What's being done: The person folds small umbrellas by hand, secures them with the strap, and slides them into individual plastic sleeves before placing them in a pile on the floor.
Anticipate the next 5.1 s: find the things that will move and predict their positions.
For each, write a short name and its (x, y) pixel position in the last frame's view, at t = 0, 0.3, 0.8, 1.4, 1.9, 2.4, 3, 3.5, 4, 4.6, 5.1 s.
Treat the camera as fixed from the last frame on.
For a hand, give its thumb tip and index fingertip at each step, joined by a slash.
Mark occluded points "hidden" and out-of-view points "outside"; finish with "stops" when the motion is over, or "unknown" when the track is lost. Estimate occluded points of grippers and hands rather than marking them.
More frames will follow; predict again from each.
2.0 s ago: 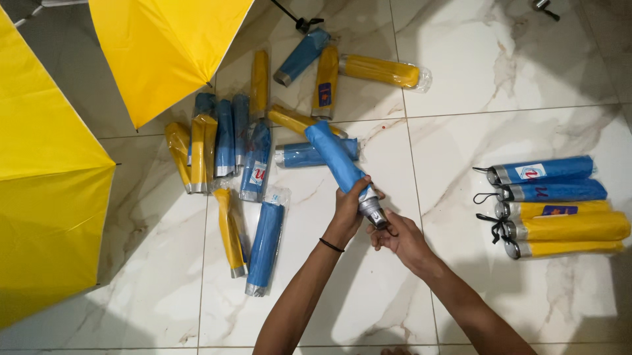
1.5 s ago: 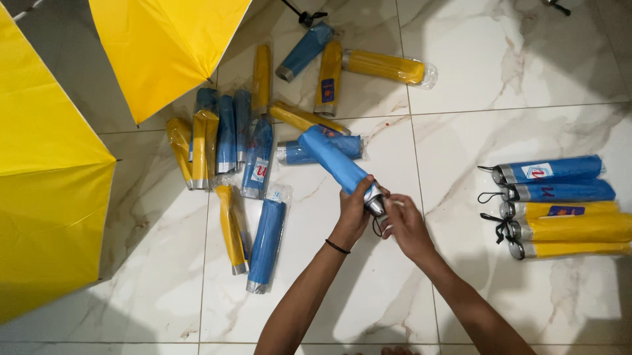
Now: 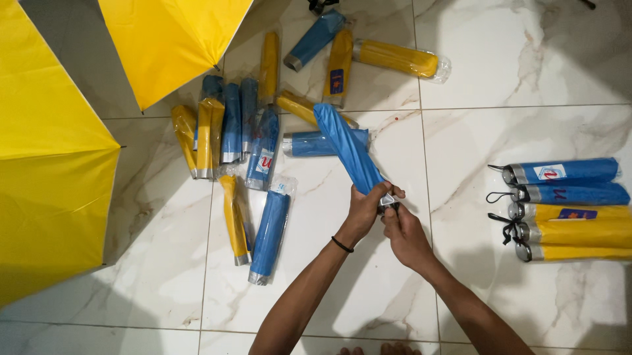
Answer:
folded blue umbrella: (354, 158) (354, 154) (360, 171) (342, 189) (344, 206) (349, 212) (359, 214) (354, 217) (349, 215) (378, 258) (404, 264)
clear plastic sleeve: hidden hidden hidden hidden hidden hidden hidden hidden hidden (316, 148) (335, 158)
left hand: (398, 184)/(393, 191) (398, 183)/(393, 187) (398, 197)/(390, 178) (328, 147)/(331, 155) (322, 173)/(331, 173) (335, 177)/(346, 185) (353, 174)/(364, 178) (286, 133)/(249, 124) (279, 147)/(246, 131) (331, 166)/(335, 156) (342, 182)/(354, 178)
right hand: (393, 206)/(384, 222) (394, 204)/(383, 220) (396, 184)/(375, 190) (369, 232)/(378, 199) (367, 207)/(352, 221) (358, 235)/(348, 211) (357, 208)/(357, 226) (349, 214)/(362, 232) (343, 208)/(354, 230) (379, 247)/(380, 269) (407, 261)/(407, 275)

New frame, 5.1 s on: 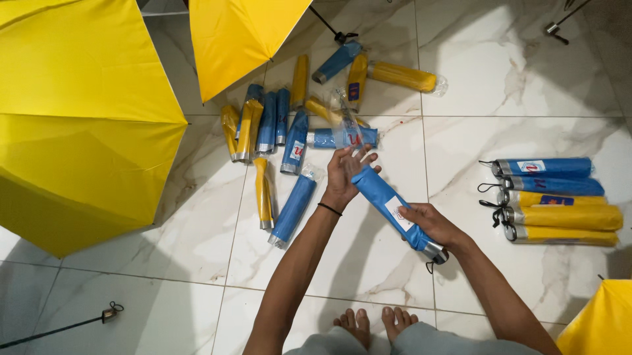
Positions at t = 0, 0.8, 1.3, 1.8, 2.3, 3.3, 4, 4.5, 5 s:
folded blue umbrella: (397, 213) (396, 160) (415, 111) (406, 100) (409, 121) (399, 112) (389, 101) (384, 85) (373, 74)
clear plastic sleeve: (347, 128) (363, 82) (384, 42) (378, 36) (378, 54) (379, 76) (379, 77) (379, 71) (369, 66)
left hand: (351, 147)/(360, 145) (379, 125)/(392, 120) (405, 90)/(415, 89) (404, 92)/(409, 108) (403, 110)/(413, 107) (406, 118)/(411, 119) (402, 108)/(407, 111) (394, 97)/(409, 102) (381, 95)/(395, 104)
right hand: (398, 209)/(399, 224) (389, 155)/(388, 177) (413, 102)/(408, 139) (402, 116)/(395, 135) (411, 141)/(409, 160) (412, 137)/(416, 149) (398, 120)/(424, 120) (390, 111)/(394, 94) (378, 134)/(378, 111)

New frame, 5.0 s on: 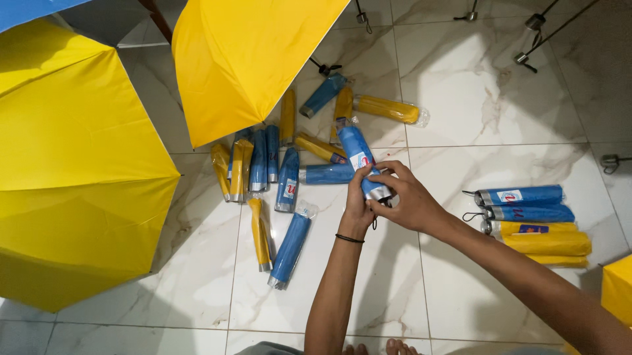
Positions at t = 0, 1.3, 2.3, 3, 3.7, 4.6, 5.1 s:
folded blue umbrella: (363, 164) (412, 154) (562, 197) (556, 190) (529, 209) stops
clear plastic sleeve: (359, 156) (405, 159) (550, 204) (542, 197) (530, 205) stops
yellow umbrella with silver lining: (247, 54) (247, 54) (247, 54) (247, 54) (247, 54) (231, 61) (207, 41)
left hand: (369, 158)/(383, 164) (395, 190)/(405, 196) (506, 206)/(497, 199) (473, 203)/(473, 198) (352, 144)/(348, 142) (287, 54)/(307, 45) unknown
right hand: (370, 203)/(368, 179) (404, 161)/(400, 160) (535, 199)/(543, 214) (523, 194)/(550, 213) (439, 161)/(474, 151) (332, 105)/(344, 85) (303, 137)/(319, 120)

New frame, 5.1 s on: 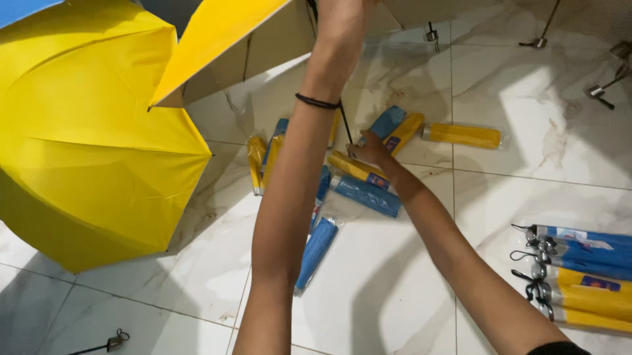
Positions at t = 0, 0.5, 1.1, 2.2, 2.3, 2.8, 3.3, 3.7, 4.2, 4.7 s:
yellow umbrella with silver lining: (267, 39) (261, 38) (317, 34) (350, 83) (346, 93) (384, 156) (390, 174) (382, 191) (363, 203) (372, 202)
right hand: (345, 142)/(363, 128) (354, 136)/(355, 134) (367, 56)/(353, 66) (437, 97)/(385, 64) (460, 102)/(405, 45) (385, 145)/(381, 123) (375, 162)/(386, 159) (364, 181)/(378, 180) (359, 182)/(370, 196) (366, 171)/(381, 184)

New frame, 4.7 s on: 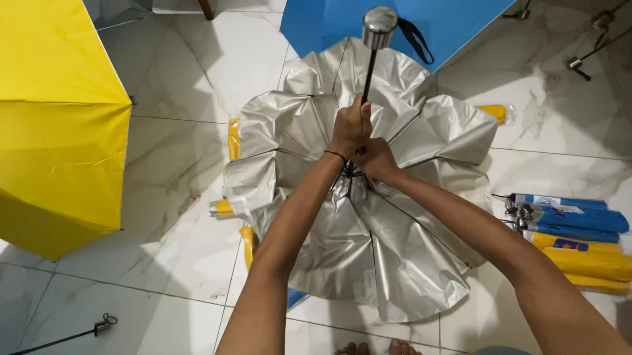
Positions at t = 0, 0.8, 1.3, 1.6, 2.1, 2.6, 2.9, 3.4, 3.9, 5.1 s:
yellow umbrella with silver lining: (357, 179) (407, 168) (516, 144) (512, 153) (442, 162) (412, 160) (504, 144) (576, 130) (518, 133) (421, 183)
yellow cover in plastic: (368, 191) (368, 191) (368, 191) (368, 191) (322, 166) (262, 140) stops
yellow cover in plastic with label: (413, 205) (413, 205) (413, 205) (414, 200) (357, 177) (304, 167) stops
blue cover in plastic: (392, 241) (392, 241) (392, 241) (402, 230) (345, 200) (303, 194) (303, 194) (303, 194) (303, 194) (298, 180)
yellow cover in plastic: (492, 114) (492, 114) (492, 114) (492, 114) (492, 114) (492, 114) (492, 114) (492, 114) (444, 104) hidden
left hand: (367, 102)/(369, 102) (399, 91)/(404, 89) (400, 199)/(399, 184) (396, 247)/(420, 215) (343, 214)/(359, 186) (316, 167)/(315, 161) (366, 145)/(367, 141) (435, 152)/(446, 127) (420, 145)/(426, 126) (320, 206)/(314, 189)
right hand: (351, 146)/(366, 159) (412, 120)/(425, 129) (528, 109)/(539, 117) (526, 123)/(540, 134) (441, 135)/(450, 143) (437, 127)/(450, 142) (556, 99)/(567, 115) (614, 107)/(617, 132) (546, 112)/(549, 125) (445, 151)/(460, 157)

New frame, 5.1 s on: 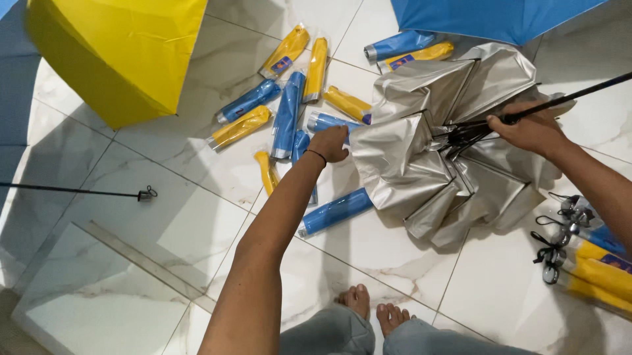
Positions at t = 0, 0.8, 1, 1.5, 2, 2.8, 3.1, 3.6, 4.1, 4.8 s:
yellow umbrella with silver lining: (452, 146) (437, 167) (432, 151) (419, 112) (443, 135) (433, 143) (431, 145) (418, 158) (431, 156) (437, 151)
blue cover in plastic: (285, 123) (285, 123) (285, 123) (285, 123) (285, 123) (278, 94) stops
blue cover in plastic: (332, 124) (328, 82) stops
blue cover in plastic: (337, 212) (312, 179) (312, 161) (309, 125) stops
yellow cover in plastic: (268, 174) (268, 174) (268, 174) (268, 174) (268, 199) (327, 105) stops
left hand: (347, 151)/(345, 133) (334, 193)/(341, 182) (336, 179)/(337, 159) (333, 137)/(327, 119) (271, 177)/(261, 159) (325, 87)/(291, 84) (361, 100)/(356, 93) (441, 132)/(455, 107) (456, 128)/(456, 129) (457, 111)/(454, 116)
right hand: (487, 116)/(500, 128) (458, 133)/(478, 145) (451, 120)/(471, 131) (444, 88)/(451, 104) (479, 106)/(488, 127) (447, 122)/(460, 135) (450, 119)/(466, 132) (437, 135)/(450, 134) (460, 161)/(471, 142) (443, 190)/(444, 180)

